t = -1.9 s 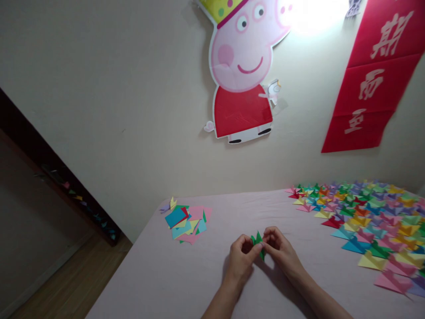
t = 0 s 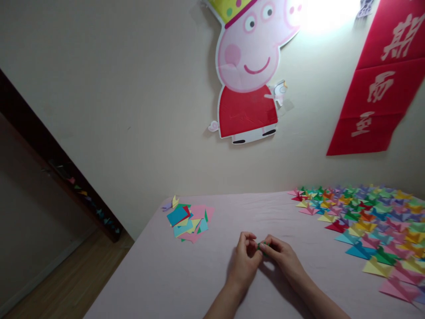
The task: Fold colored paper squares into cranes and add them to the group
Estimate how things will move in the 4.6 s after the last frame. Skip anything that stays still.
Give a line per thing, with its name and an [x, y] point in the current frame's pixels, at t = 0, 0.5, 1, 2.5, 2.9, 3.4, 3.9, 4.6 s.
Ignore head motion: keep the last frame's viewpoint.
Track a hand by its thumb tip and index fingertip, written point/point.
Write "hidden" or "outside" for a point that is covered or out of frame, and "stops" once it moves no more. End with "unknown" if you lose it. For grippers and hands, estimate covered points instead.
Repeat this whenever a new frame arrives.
green paper crane: [261, 246] [263, 251] [266, 247] [262, 240] [262, 240] [259, 240] [260, 239] [317, 216]
left hand: [263, 251]/[256, 242] [266, 258]/[262, 264] [264, 250]/[265, 256] [262, 245]/[261, 252] [261, 245]/[260, 252] [258, 241]/[260, 248] [263, 245]/[267, 250] [260, 249]/[264, 246]
right hand: [260, 244]/[264, 252] [262, 241]/[271, 256] [265, 239]/[271, 253] [267, 235]/[267, 242] [266, 238]/[267, 243] [264, 241]/[260, 245] [263, 245]/[261, 250] [322, 211]/[325, 217]

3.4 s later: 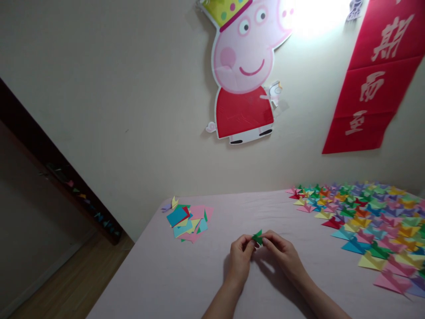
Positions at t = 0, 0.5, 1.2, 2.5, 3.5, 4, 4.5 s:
green paper crane: [258, 238] [258, 238] [314, 213] stops
left hand: [256, 239]/[259, 246] [261, 243]/[265, 248] [258, 246]/[263, 244] [248, 228]/[254, 226] [307, 306]/[321, 298] unknown
right hand: [262, 239]/[259, 243] [262, 243]/[260, 248] [318, 209]/[321, 214] [219, 304]/[205, 299] unknown

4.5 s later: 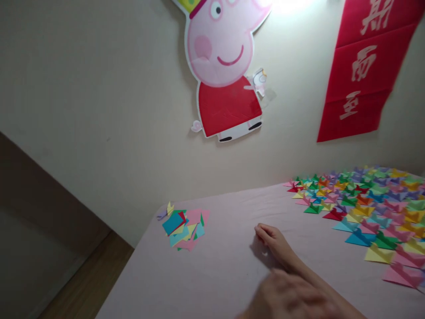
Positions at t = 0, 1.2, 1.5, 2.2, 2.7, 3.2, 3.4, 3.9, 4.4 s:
right hand: [254, 226]/[262, 241] [250, 230]/[258, 243] [250, 231]/[257, 244] stops

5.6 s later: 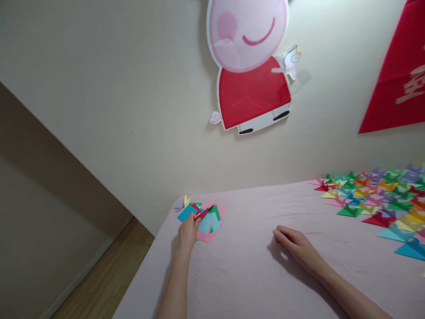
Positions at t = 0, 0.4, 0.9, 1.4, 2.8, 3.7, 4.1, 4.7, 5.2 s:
stack of colored paper squares: [203, 214] [204, 211] [205, 215] [210, 222] [257, 227] [215, 215] stops
left hand: [198, 219]/[197, 219] [196, 216]/[197, 217] [201, 206]/[201, 208] [211, 231]/[208, 218] unknown
right hand: [274, 231]/[283, 245] [273, 230]/[282, 246] [274, 230]/[282, 245] [273, 231]/[282, 246] [273, 230]/[273, 230] [273, 230]/[270, 227] [273, 231]/[270, 228] [274, 231]/[271, 228] [276, 236]/[273, 231]

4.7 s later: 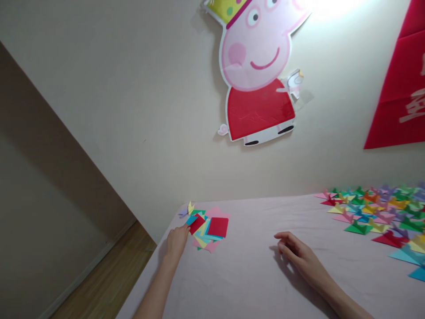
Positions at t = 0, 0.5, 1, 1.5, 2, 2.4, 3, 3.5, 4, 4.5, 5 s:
blue paper square: [191, 221] [196, 226] [216, 237] [294, 289] [295, 290] [296, 288] [291, 279] [286, 272] [291, 276] [299, 290] [297, 283]
left hand: [188, 229]/[188, 232] [198, 232]/[197, 233] [227, 246]/[224, 249] outside/[304, 309] outside/[286, 286] outside/[299, 288] [285, 296]/[289, 286] [279, 284]/[282, 272] [281, 290]/[283, 295] [280, 283]/[279, 287] [278, 275]/[274, 281]
right hand: [278, 243]/[275, 240] [281, 248]/[278, 243] [308, 288]/[299, 274] [324, 302]/[303, 296] [320, 314]/[303, 296] outside/[298, 293] [302, 283]/[307, 295] [294, 268]/[299, 276] [303, 288]/[301, 296] [307, 276]/[310, 285] [310, 269]/[304, 264]

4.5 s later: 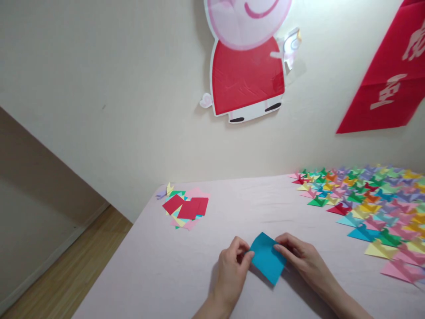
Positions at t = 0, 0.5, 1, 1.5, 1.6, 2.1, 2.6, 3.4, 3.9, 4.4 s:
blue paper square: [268, 258] [266, 252] [262, 248] [267, 249] [265, 253] [267, 255] [263, 246] [269, 251] [266, 254] [257, 247]
left hand: [251, 253]/[250, 256] [250, 246]/[246, 251] [248, 241]/[244, 247] [262, 254]/[247, 235] [262, 253]/[251, 247] [249, 240]/[246, 257] [247, 247]/[249, 248] [249, 254]/[258, 264] [255, 270]/[264, 252] [265, 293]/[256, 256]
right hand: [275, 245]/[275, 251] [277, 239]/[273, 235] [279, 246]/[271, 243] [274, 242]/[282, 256] [272, 243]/[282, 257] [273, 239]/[279, 255] [277, 245]/[274, 247] [286, 232]/[271, 235] [278, 253]/[274, 258] [262, 238]/[265, 245]

